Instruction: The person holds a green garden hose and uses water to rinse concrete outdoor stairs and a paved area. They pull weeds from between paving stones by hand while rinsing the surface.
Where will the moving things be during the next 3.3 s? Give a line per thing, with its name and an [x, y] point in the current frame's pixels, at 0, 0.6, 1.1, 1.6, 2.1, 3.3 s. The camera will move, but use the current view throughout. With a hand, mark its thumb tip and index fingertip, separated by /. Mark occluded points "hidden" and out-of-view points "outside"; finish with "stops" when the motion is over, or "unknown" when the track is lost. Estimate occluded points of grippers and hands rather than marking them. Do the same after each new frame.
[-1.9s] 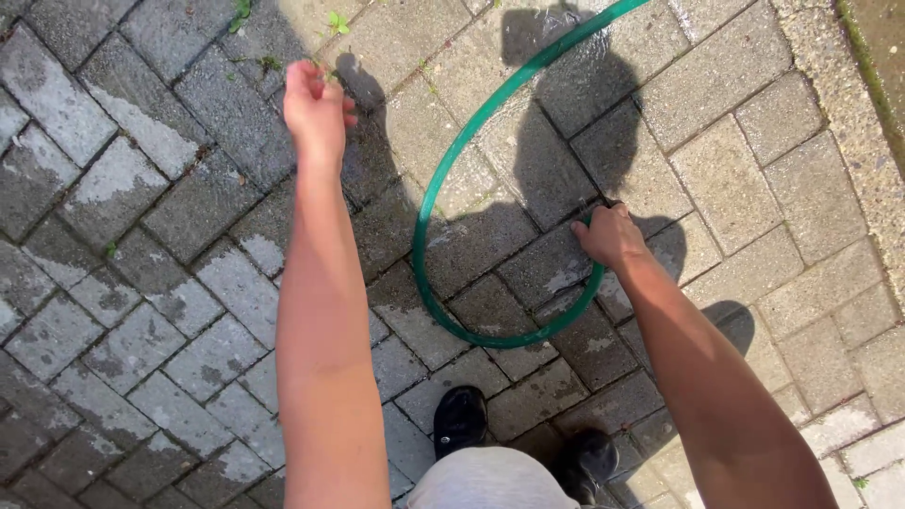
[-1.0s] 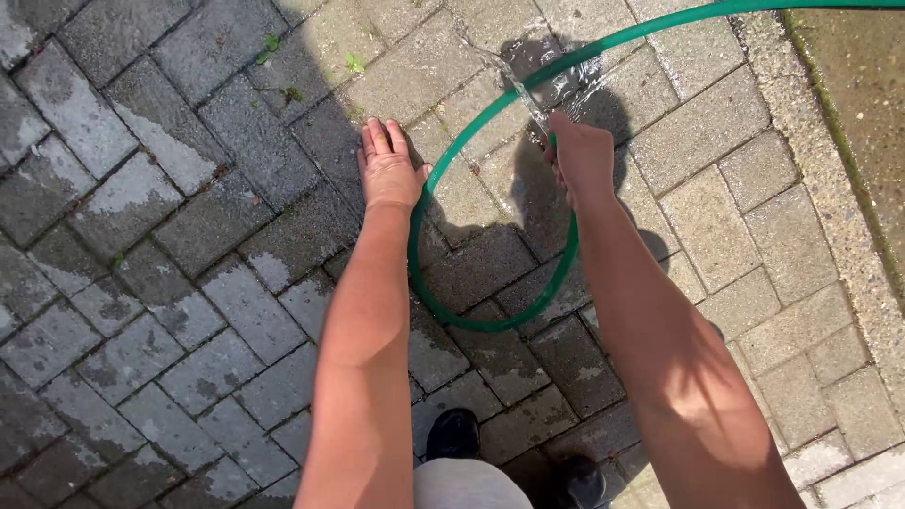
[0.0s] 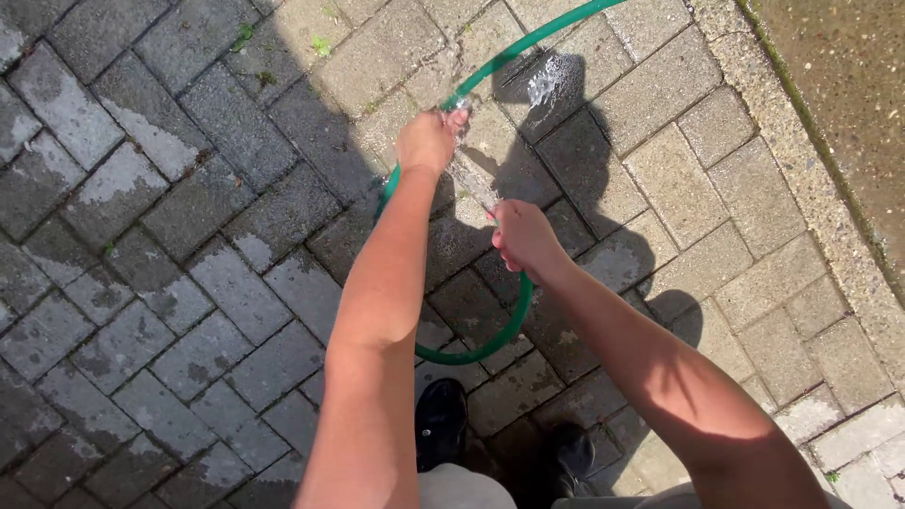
green garden hose: [390, 187] [566, 218] [446, 307] [504, 137] [505, 137] [498, 146]
left hand: [455, 124]/[452, 140] [504, 336]/[508, 322] [489, 97]/[491, 97] [545, 69]/[514, 78] [514, 73]/[517, 89] [523, 72]/[524, 77]
right hand: [502, 214]/[486, 224] [638, 233]/[628, 241] [621, 231]/[630, 235] [610, 236]/[624, 235] [622, 230]/[631, 231] [617, 231]/[627, 238]

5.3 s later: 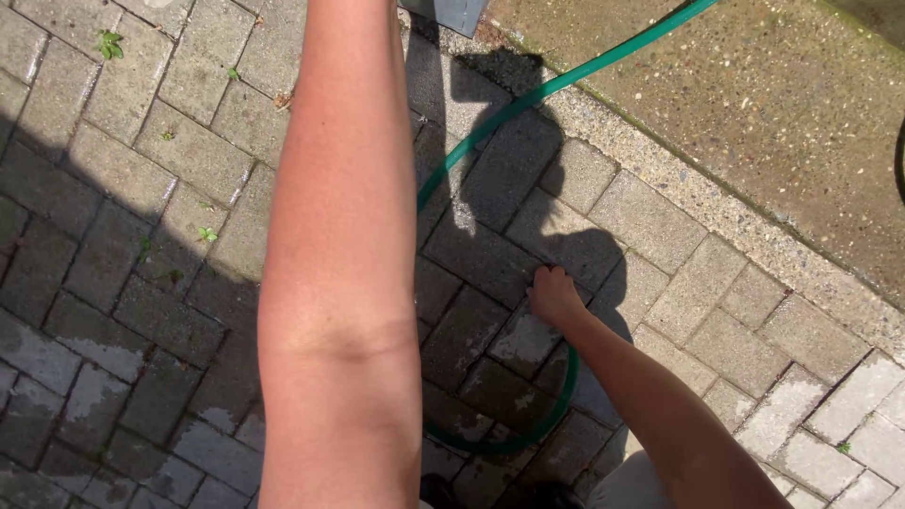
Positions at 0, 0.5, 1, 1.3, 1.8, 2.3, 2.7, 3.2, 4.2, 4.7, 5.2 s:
green garden hose: [431, 184] [424, 191] [407, 220] [401, 231] [351, 285] [340, 350] [432, 347] [447, 332] [412, 323] [433, 326] [514, 307]
right hand: [531, 286]/[546, 281] [531, 283]/[545, 276] [531, 278]/[545, 270] [522, 291]/[529, 274] [414, 347]/[411, 359] [496, 334]/[495, 332] [570, 318]/[567, 338] [648, 285]/[636, 298] [659, 314]/[648, 326] [721, 290]/[711, 296] [634, 289]/[630, 298]

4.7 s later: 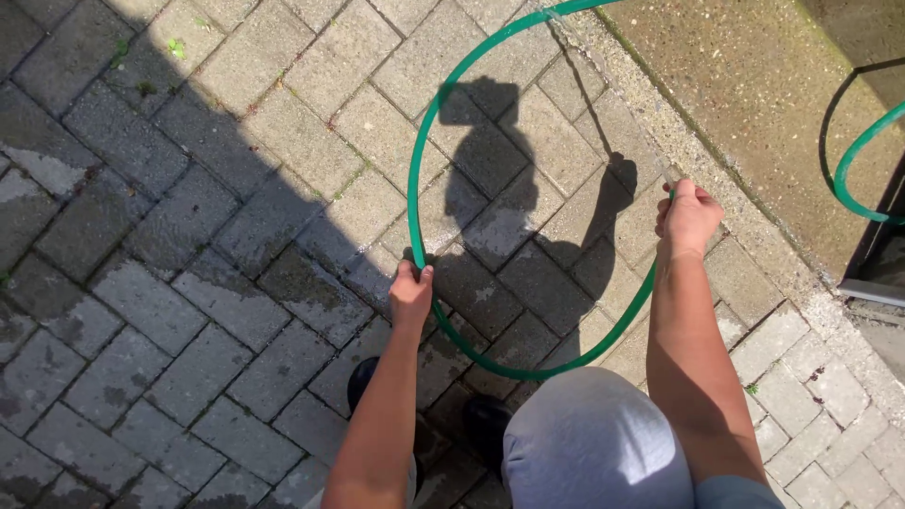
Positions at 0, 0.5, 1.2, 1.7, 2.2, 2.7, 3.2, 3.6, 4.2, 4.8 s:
green garden hose: [413, 198] [490, 205] [463, 230] [444, 227] [417, 238] [368, 261] [354, 289] [342, 296] [353, 290] [350, 287]
left hand: [430, 268]/[420, 277] [519, 366]/[499, 355] [408, 279]/[411, 278] [124, 422]/[129, 428] outside outside outside outside outside outside
right hand: [675, 185]/[666, 191] [602, 184]/[597, 193] [434, 292]/[440, 294] [383, 278]/[385, 288] [355, 272]/[356, 280] [302, 305]/[297, 315] [273, 324]/[284, 341] [243, 321]/[259, 333] [382, 264]/[381, 284] [386, 264]/[377, 276]

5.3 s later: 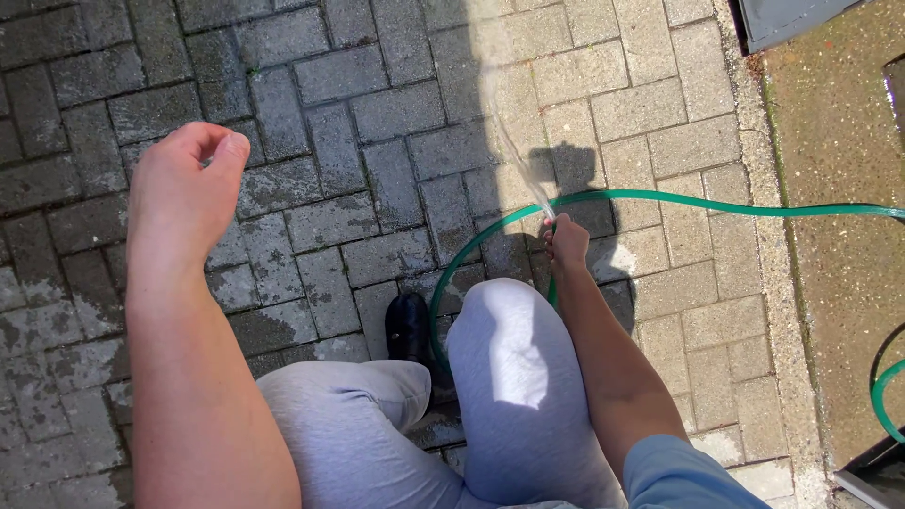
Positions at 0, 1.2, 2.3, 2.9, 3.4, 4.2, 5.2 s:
green garden hose: [506, 219] [512, 208] [530, 190] [542, 181] [545, 174] stops
left hand: [236, 136]/[240, 153] [261, 129]/[265, 149] [328, 106]/[320, 119] [350, 101]/[342, 115] [359, 98]/[350, 111] [366, 98]/[357, 112] [378, 98]/[370, 107]
right hand: [562, 222]/[550, 223] [586, 242]/[572, 241] [621, 250]/[605, 251] [654, 259]/[638, 255] [682, 265]/[667, 260] [694, 272]/[677, 272] [664, 246]/[647, 242]

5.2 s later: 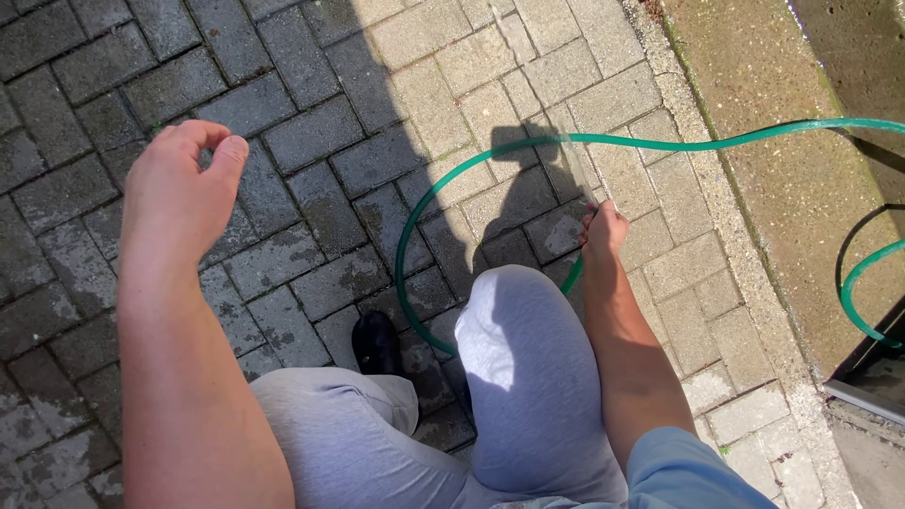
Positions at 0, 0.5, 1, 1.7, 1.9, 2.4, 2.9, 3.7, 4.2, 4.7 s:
green garden hose: [470, 163] [465, 160] [453, 156] [440, 153] [440, 152] [436, 155] [433, 156] [448, 146] [459, 146] [462, 139]
left hand: [234, 138]/[234, 148] [307, 131]/[298, 123] [375, 141]/[373, 126] [376, 142]/[365, 126] [377, 145]/[368, 128] [374, 150]/[365, 133] [366, 151]/[357, 133] [382, 153]/[375, 133] [394, 150]/[386, 129] [394, 151]/[387, 129]
right hand: [602, 206]/[585, 207] [597, 197]/[583, 199] [571, 137]/[555, 148] [503, 123]/[499, 134] [508, 125]/[500, 136] [488, 127]/[484, 133] [485, 132]/[483, 133] [586, 124]/[568, 135] [594, 127]/[570, 138] [608, 124]/[585, 132]

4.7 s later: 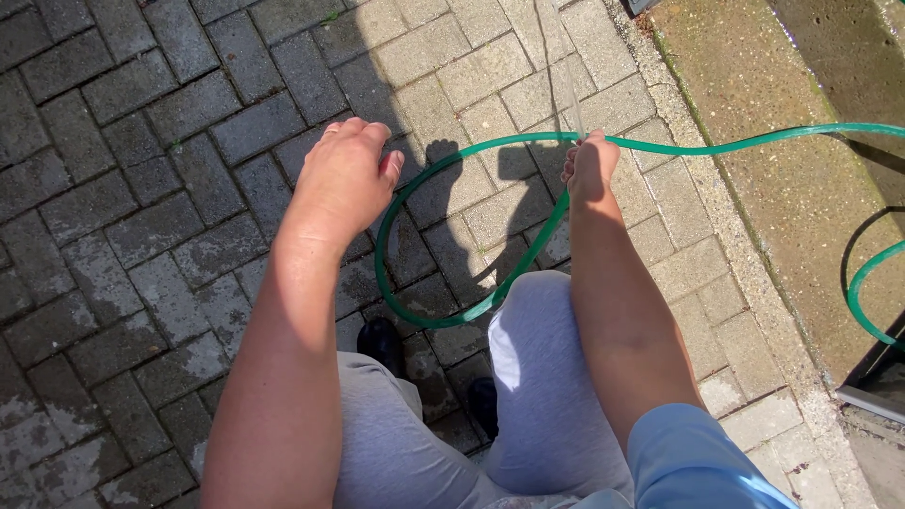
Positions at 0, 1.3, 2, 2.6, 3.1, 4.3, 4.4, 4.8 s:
right hand: [599, 136]/[577, 143] [587, 133]/[571, 137] [578, 132]/[563, 140] [590, 133]/[579, 139] [582, 125]/[569, 131] [581, 124]/[567, 127] stops

